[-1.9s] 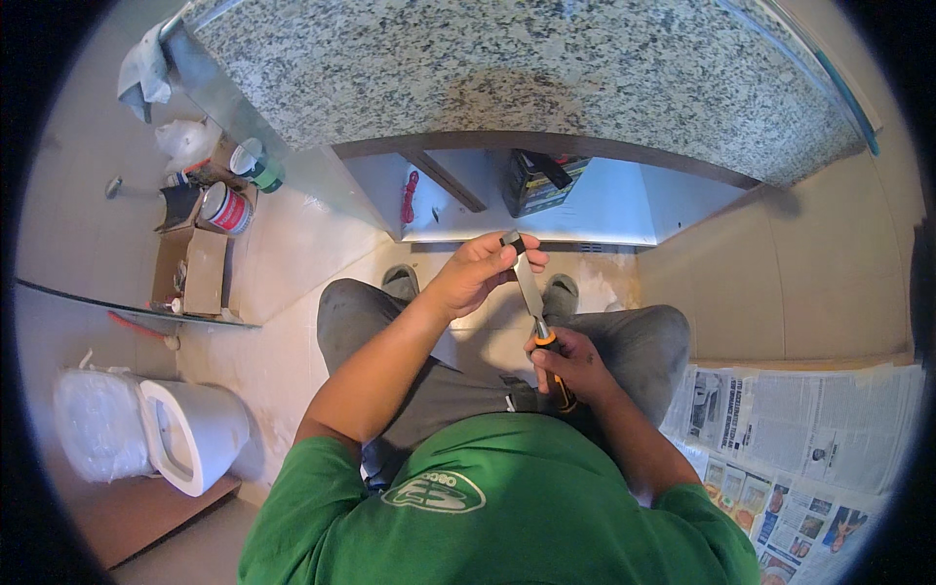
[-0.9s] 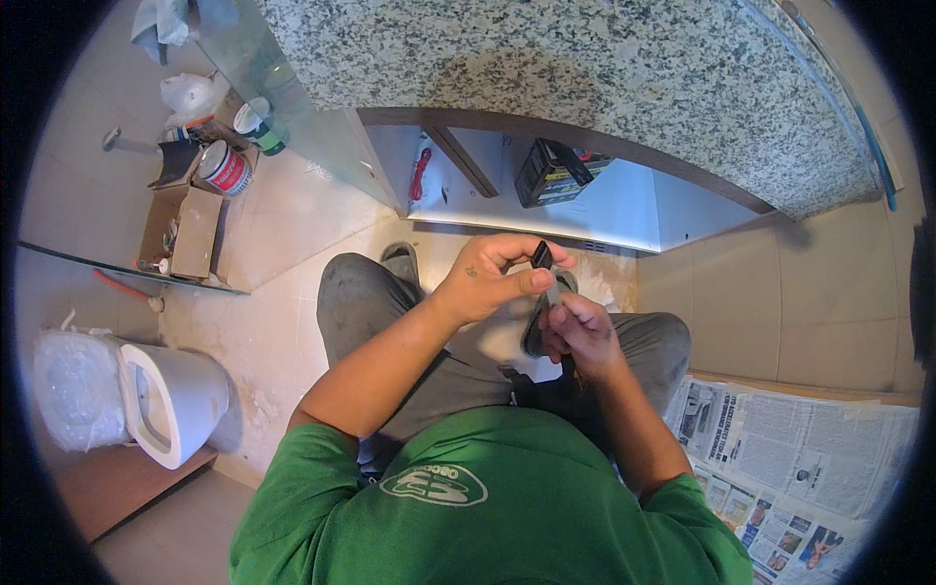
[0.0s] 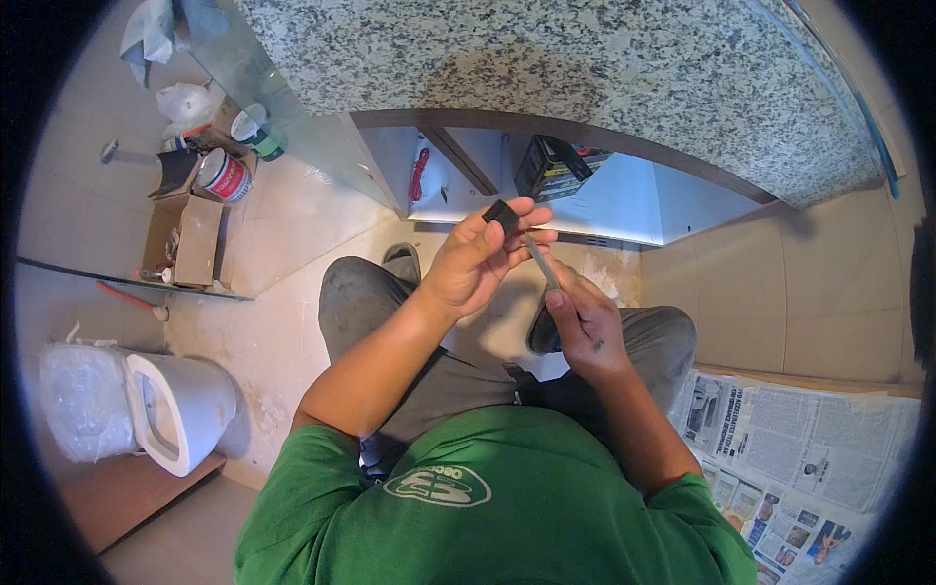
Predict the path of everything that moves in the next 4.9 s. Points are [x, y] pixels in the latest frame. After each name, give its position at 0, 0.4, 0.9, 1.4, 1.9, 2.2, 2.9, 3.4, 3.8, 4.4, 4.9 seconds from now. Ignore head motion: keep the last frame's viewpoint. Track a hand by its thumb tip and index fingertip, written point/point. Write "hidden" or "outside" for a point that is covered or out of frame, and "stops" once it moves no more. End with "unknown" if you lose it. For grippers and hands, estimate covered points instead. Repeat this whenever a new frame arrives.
chisel with black and orange handle: [569, 301] [575, 305] [578, 309] [582, 310] [580, 307] [584, 306] [587, 306] [578, 313] [574, 328] [569, 340] [572, 337]
small black chisel tip cap: [502, 216] [510, 226] [515, 230] [528, 242] [529, 237] [531, 238] [529, 249] [548, 239] [542, 242] [534, 253] [540, 242]
left hand: [487, 227]/[529, 201] [503, 244]/[534, 208] [514, 249]/[541, 216] [536, 264]/[555, 238] [539, 261]/[556, 235] [525, 252]/[536, 238] [515, 217]/[520, 245] [517, 231]/[522, 214] [525, 231]/[534, 221] [535, 241]/[551, 239] [535, 231]/[556, 239]
right hand: [552, 293]/[551, 256] [546, 293]/[551, 254] [545, 294]/[554, 254] [548, 294]/[556, 256] [547, 289]/[556, 251] [549, 290]/[563, 252] [554, 295]/[567, 260] [563, 287]/[555, 276] [565, 283]/[543, 292] [563, 283]/[533, 305] [564, 290]/[546, 309]

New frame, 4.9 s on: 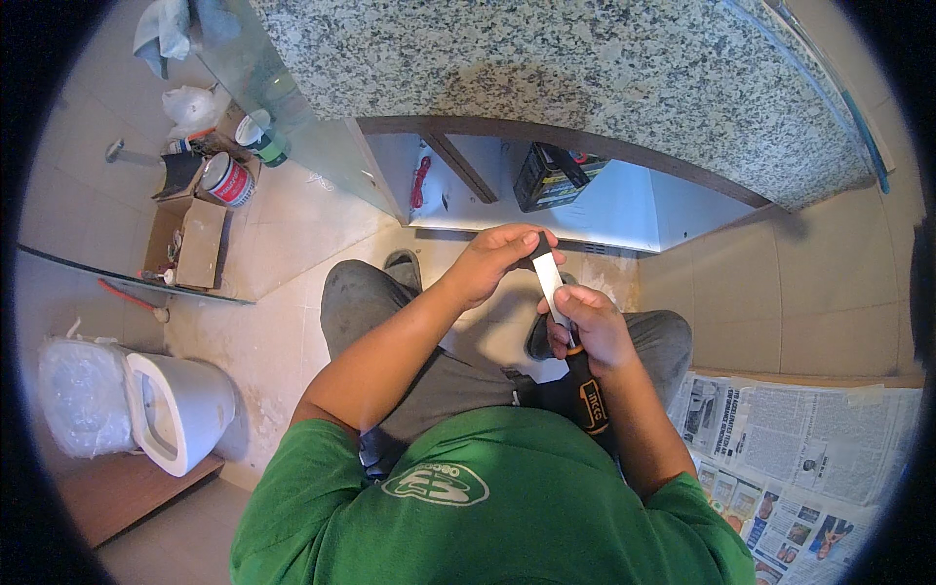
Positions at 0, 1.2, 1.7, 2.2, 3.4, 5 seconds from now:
chisel with black and orange handle: [569, 336] [586, 308] [584, 293] [559, 265] [561, 272] [574, 274]
small black chisel tip cap: [538, 244] [623, 229] [630, 242] [591, 198] [599, 209] [609, 207]
left hand: [534, 233]/[553, 242] [554, 311]/[558, 308] [555, 350]/[559, 339] [543, 314]/[548, 302] [542, 319]/[549, 309] [548, 325]/[545, 315]
right hand: [561, 291]/[544, 310] [609, 260]/[585, 266] [603, 268]/[586, 271] [547, 292]/[535, 292] [552, 293]/[539, 294] [564, 292]/[556, 294]

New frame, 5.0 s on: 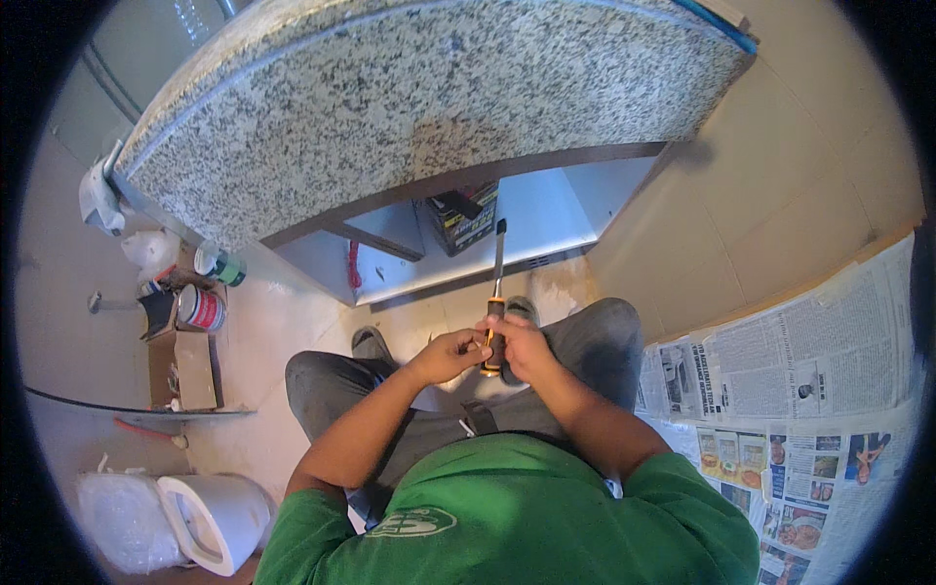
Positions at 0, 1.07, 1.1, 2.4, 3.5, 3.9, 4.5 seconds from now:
chisel with black and orange handle: [497, 298] [530, 282] [535, 273] [493, 264] [521, 233] stops
small black chisel tip cap: [502, 225] [545, 223] [551, 217] hidden hidden [558, 222] [558, 222]
flat metal scraper blade with red Max label: hidden hidden hidden hidden [486, 210] [476, 242] [449, 310]
left hand: [488, 354]/[486, 345] [496, 356]/[484, 346] [495, 351]/[483, 339] [482, 377]/[476, 357] [479, 364]/[471, 352] [464, 302]/[465, 312] [434, 279]/[451, 286]
right hand: [491, 318]/[486, 323] [513, 298]/[509, 309] [517, 291]/[513, 301] [487, 248]/[492, 251] [489, 200]/[487, 208] [500, 253]/[497, 257] [455, 315]/[450, 321]

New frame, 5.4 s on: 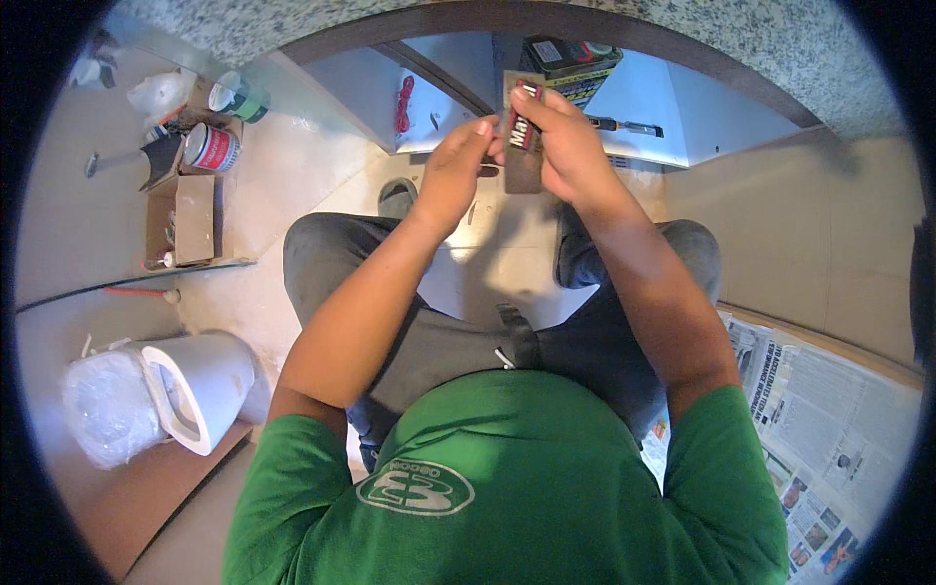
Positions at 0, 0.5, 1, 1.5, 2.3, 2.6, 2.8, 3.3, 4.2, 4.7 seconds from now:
flat metal scraper blade with red Max label: [524, 133] [546, 123] [564, 124] [571, 121] [536, 97] [537, 94] [531, 93] [514, 79] [502, 67] [498, 65]
left hand: [483, 126]/[502, 125] [485, 52]/[506, 46] [500, 41]/[528, 37] [525, 54]/[530, 57] [546, 126]/[511, 65] [541, 132]/[509, 60] [530, 130]/[502, 56] [527, 98]/[498, 54] [514, 82]/[504, 67] [508, 79]/[491, 77]
right hand: [522, 92]/[510, 99] [558, 79]/[540, 85] [577, 82]/[560, 86] [582, 80]/[559, 86] [554, 59]/[532, 63] [554, 54]/[535, 59] [547, 53]/[529, 65] [537, 44]/[515, 60] [524, 46]/[509, 71] [522, 44]/[508, 65]

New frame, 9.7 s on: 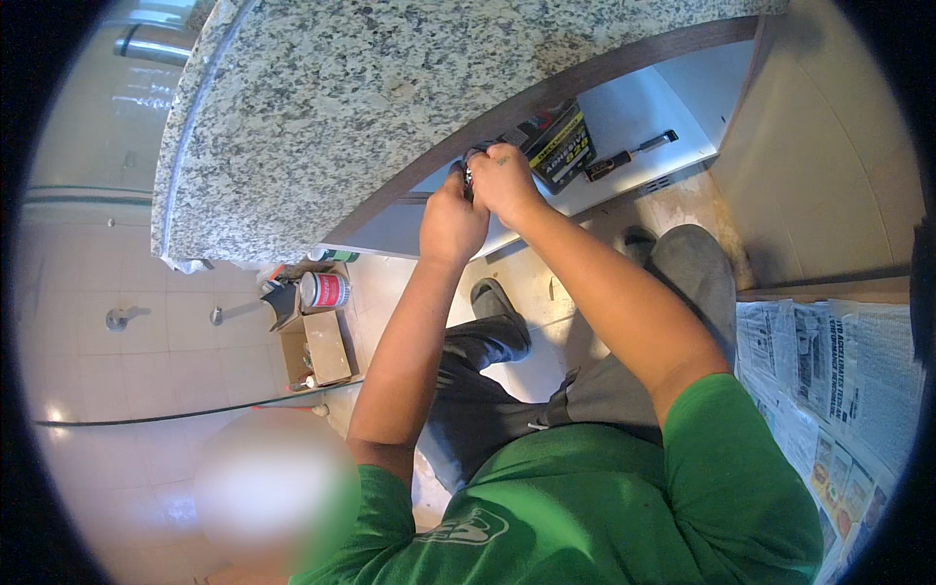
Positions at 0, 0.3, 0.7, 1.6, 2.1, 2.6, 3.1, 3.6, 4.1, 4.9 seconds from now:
flat metal scraper blade with red Max label: [468, 177] [466, 175] [471, 176] [469, 173] [501, 188] [549, 194] [549, 188] [556, 184] stops
left hand: [485, 184]/[468, 191] [483, 184]/[464, 190] [487, 188]/[471, 191] [486, 183]/[466, 187] [519, 196]/[497, 190] [471, 161]/[479, 151] [460, 166]/[473, 150] [437, 170]/[452, 163] [459, 163]/[472, 152] [468, 149]/[482, 143]
right hand: [473, 157]/[475, 171] [472, 158]/[472, 171] [474, 157]/[476, 177] [468, 158]/[469, 169] [504, 163]/[502, 180] [551, 155]/[549, 173] [548, 146]/[549, 166] [553, 144]/[558, 162] stops

